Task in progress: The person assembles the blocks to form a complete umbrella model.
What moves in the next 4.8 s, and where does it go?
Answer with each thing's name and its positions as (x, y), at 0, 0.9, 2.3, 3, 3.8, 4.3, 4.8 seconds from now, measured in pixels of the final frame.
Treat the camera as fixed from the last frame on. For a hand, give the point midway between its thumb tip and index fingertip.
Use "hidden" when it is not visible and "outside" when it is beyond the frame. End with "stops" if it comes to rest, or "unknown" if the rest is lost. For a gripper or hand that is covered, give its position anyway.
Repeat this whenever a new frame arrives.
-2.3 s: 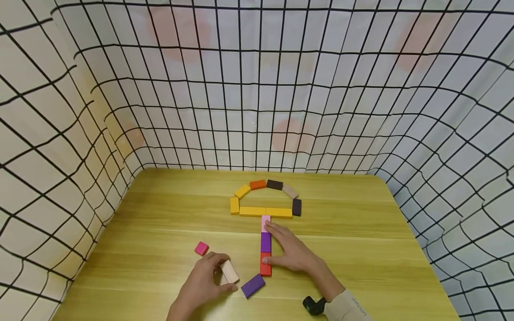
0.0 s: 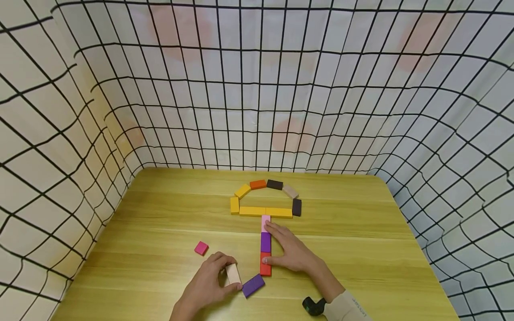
small magenta square block: (202, 249) (202, 248) (208, 245) (233, 246) (233, 255) stops
left hand: (243, 274) (214, 244) (213, 246) (236, 247) (237, 253) stops

